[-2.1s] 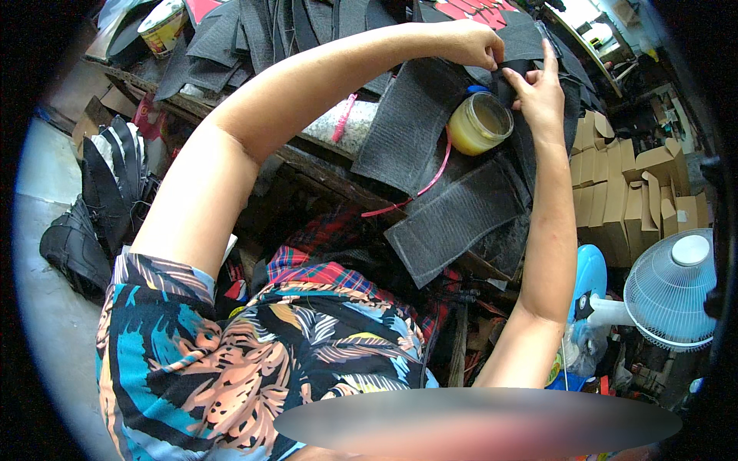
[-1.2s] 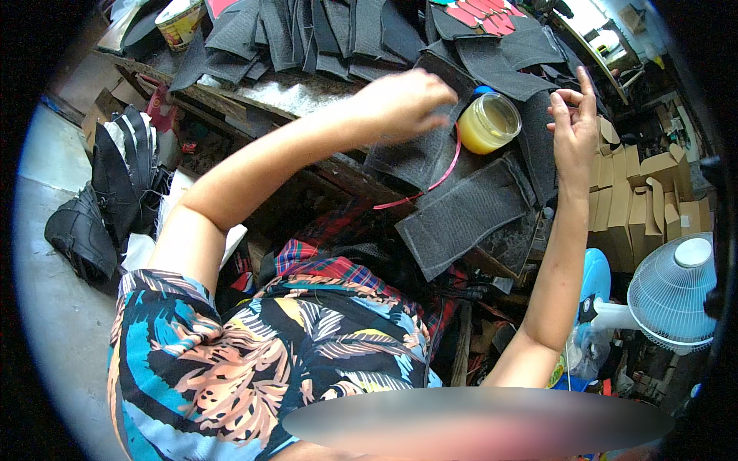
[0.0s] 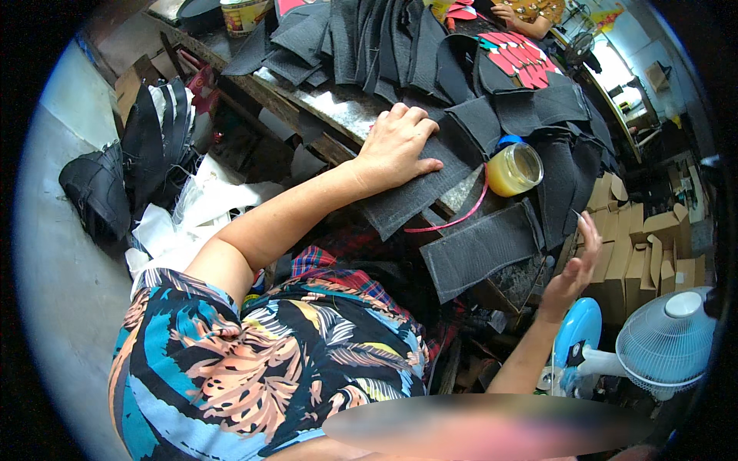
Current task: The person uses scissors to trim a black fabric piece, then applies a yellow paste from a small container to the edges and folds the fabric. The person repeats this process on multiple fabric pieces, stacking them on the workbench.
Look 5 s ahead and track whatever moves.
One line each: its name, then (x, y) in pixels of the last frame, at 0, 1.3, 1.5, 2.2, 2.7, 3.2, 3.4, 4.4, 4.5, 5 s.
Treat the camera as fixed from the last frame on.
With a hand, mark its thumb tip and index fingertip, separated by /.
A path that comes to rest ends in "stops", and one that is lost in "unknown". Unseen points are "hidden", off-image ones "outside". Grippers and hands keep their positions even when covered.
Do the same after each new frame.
black seamed fabric piece: (432, 175) (490, 136) (477, 144) (494, 133) stops
black seamed fabric piece: (458, 67) (458, 67) (458, 67) (462, 65) (537, 94) (480, 218) (480, 219) (447, 242) (449, 240) (464, 233)
left hand: (435, 166)/(434, 124) (497, 101)/(516, 87) (493, 123)/(511, 110) (447, 62)/(437, 42) (487, 27)/(481, 13) (485, 177)/(489, 168) (490, 164)/(490, 155) (482, 207)/(496, 191) (483, 206)/(496, 190) (480, 174)/(495, 163)
right hand: (575, 259)/(571, 221) (535, 251)/(564, 229) (537, 249)/(565, 226) (539, 248)/(567, 226) (539, 252)/(584, 237) (494, 225)/(564, 192) (475, 226)/(534, 191) (502, 217)/(518, 187) (507, 220)/(527, 187) (501, 239)/(516, 197)

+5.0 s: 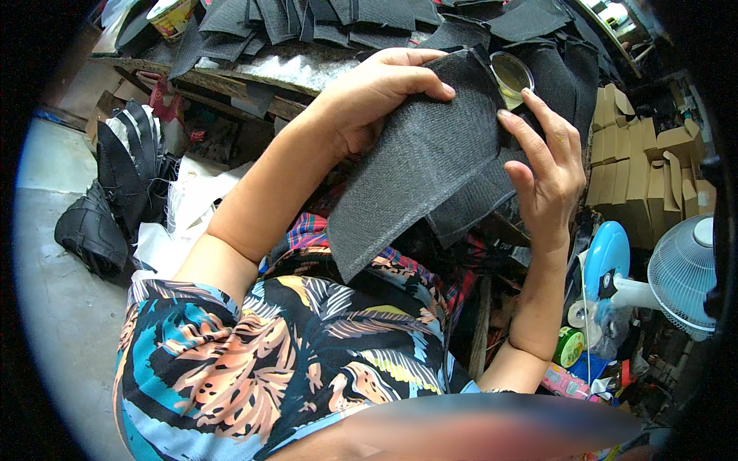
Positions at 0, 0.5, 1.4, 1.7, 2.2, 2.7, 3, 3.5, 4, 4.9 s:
black seamed fabric piece: (421, 161) (431, 157) (476, 158) (400, 79) (403, 129) (426, 156) (426, 158) (421, 126) (419, 106) (432, 188)
left hand: (451, 92)/(470, 77) (446, 81)/(463, 54) (449, 93)/(483, 80) (351, 40)/(368, 19) (423, 82)/(423, 58) (458, 107)/(464, 84) (456, 117)/(467, 91) (419, 75)/(427, 48) (402, 62)/(417, 35) (453, 148)/(476, 125)
right hand: (495, 164)/(504, 112) (527, 194)/(525, 105) (529, 139)/(558, 38) (544, 71)/(539, 48) (548, 63)/(538, 84) (493, 148)/(475, 68) (496, 146)/(483, 63) (467, 161)/(473, 92) (484, 171)/(478, 92) (472, 144)/(475, 76)

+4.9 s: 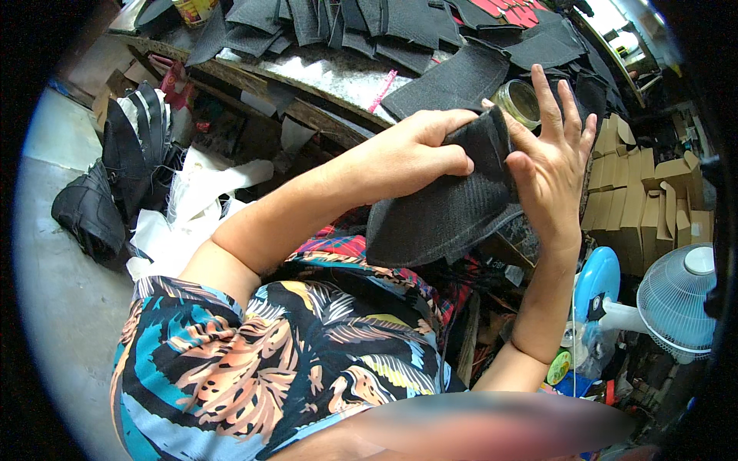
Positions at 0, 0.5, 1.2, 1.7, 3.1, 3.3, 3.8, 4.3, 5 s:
black seamed fabric piece: (447, 205) (444, 195) (455, 231) (475, 157) stops
black seamed fabric piece: hidden hidden hidden (412, 11) (412, 11) (417, 23) (428, 56) (438, 93) (464, 59)
left hand: (469, 170)/(490, 149) (462, 163)/(485, 136) (433, 217)/(511, 186) (425, 97)/(442, 81) (443, 108)/(434, 90) (439, 39)/(434, 13) outside (380, 135)/(403, 88) (444, 63)/(463, 19)
right hand: (487, 167)/(493, 102) (519, 204)/(499, 105) (514, 236)/(522, 115) (528, 180)/(538, 140) (514, 207)/(541, 164) (527, 198)/(555, 159) (519, 102)/(524, 95) (550, 144)/(553, 141) (537, 189)/(572, 132)

